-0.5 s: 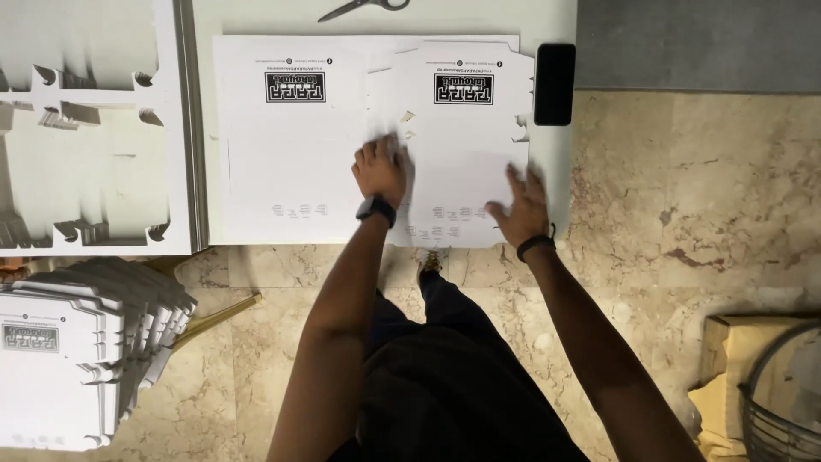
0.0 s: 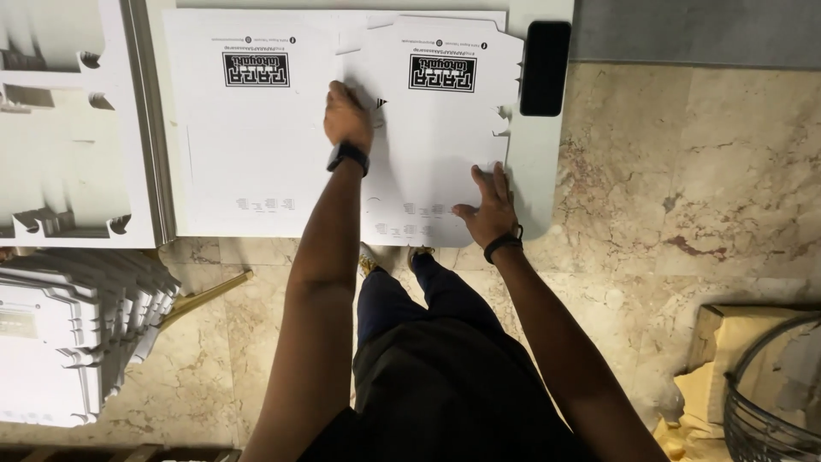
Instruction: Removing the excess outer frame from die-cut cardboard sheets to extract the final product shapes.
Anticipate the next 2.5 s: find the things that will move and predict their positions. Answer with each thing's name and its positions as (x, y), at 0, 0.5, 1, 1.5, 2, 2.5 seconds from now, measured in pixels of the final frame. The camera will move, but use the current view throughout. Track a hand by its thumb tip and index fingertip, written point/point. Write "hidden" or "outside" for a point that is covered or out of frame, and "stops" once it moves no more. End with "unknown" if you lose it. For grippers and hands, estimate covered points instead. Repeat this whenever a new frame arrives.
left hand: (372, 106)/(356, 96) (385, 125)/(378, 123) (321, 209)/(323, 207) (314, 281)/(303, 268) (342, 219)/(334, 203) (369, 197)/(346, 179)
right hand: (455, 210)/(473, 168) (453, 209)/(474, 167) (468, 193)/(510, 172) (464, 194)/(497, 171) (464, 196)/(500, 171) (458, 205)/(499, 172)

